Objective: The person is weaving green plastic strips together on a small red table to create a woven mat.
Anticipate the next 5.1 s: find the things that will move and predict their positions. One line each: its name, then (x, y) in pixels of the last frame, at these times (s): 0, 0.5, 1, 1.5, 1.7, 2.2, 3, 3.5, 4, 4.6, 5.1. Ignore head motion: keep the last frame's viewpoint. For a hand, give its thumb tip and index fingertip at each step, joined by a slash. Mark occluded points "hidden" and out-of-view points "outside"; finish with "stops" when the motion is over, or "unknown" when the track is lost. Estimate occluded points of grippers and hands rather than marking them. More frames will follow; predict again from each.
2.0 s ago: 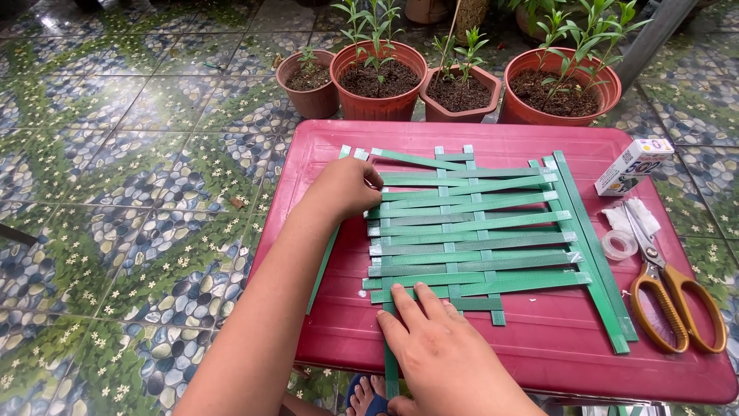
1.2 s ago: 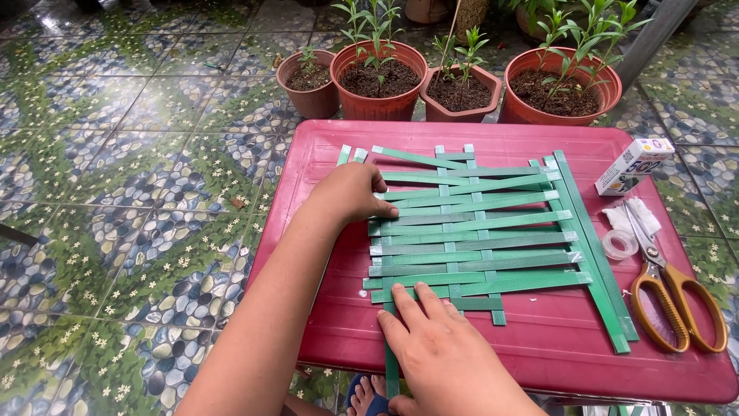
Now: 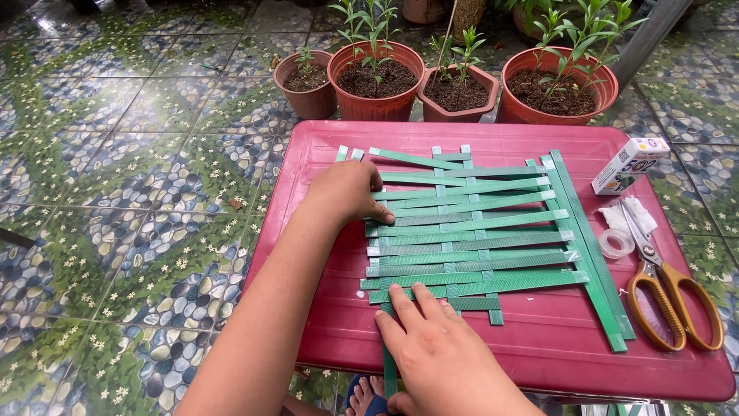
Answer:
left hand: (392, 225)/(375, 188) (397, 224)/(375, 186) (400, 225)/(372, 186) (401, 226)/(375, 186) (402, 225)/(376, 187) (402, 226)/(376, 188) (401, 223)/(375, 187) (401, 221)/(374, 185) (401, 223)/(373, 185) (401, 221)/(375, 186) (394, 189)/(376, 181)
right hand: (398, 406)/(378, 313) (397, 399)/(377, 311) (398, 400)/(378, 312) (397, 403)/(378, 313) (397, 402)/(378, 311) (395, 402)/(380, 314) (398, 405)/(382, 314) (402, 407)/(381, 316) (403, 407)/(382, 317) (397, 402)/(381, 314) (397, 390)/(384, 312)

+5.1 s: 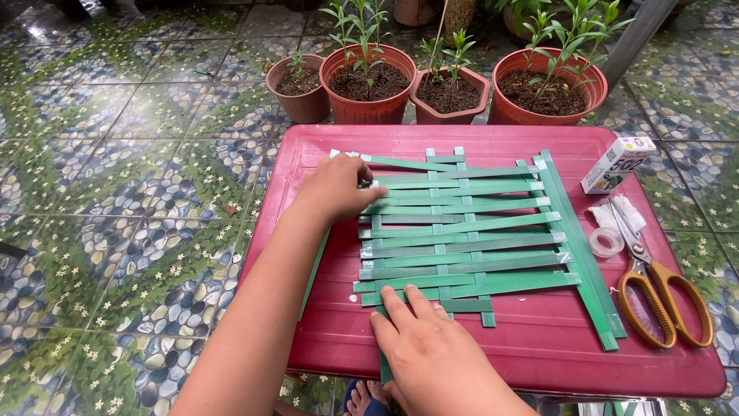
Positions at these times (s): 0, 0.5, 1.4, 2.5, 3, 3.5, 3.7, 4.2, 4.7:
green plastic weaving strip: (379, 289) (380, 282) (380, 282) (380, 279) (378, 276) stops
left hand: (384, 192)/(367, 184) (360, 182)/(362, 176) (362, 178)/(354, 170) (362, 184)/(355, 173) (360, 181)/(352, 170) (363, 171)/(374, 152) (364, 177)/(377, 154) (363, 185)/(374, 155) (367, 187)/(361, 174)
right hand: (390, 393)/(376, 315) (392, 393)/(374, 313) (391, 394)/(376, 317) (391, 394)/(376, 317) (390, 382)/(375, 314) (387, 379)/(375, 313) (386, 379)/(375, 315) (388, 352)/(379, 314) (389, 354)/(378, 313)

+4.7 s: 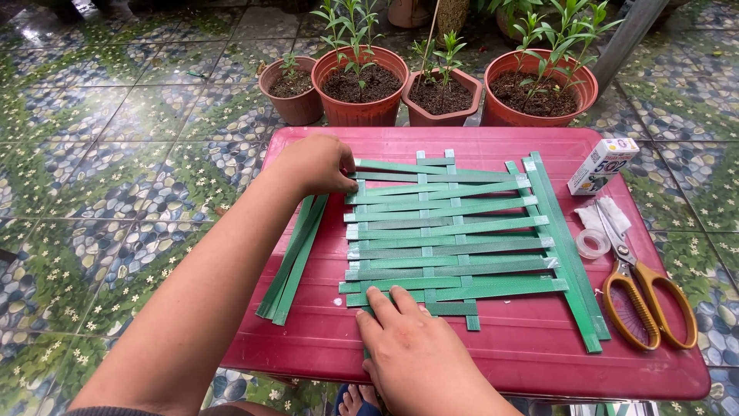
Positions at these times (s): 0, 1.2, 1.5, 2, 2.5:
left hand: (353, 189)/(348, 175) (358, 179)/(359, 161) (358, 168)/(361, 159) (351, 170)/(361, 169) (349, 177)/(360, 174)

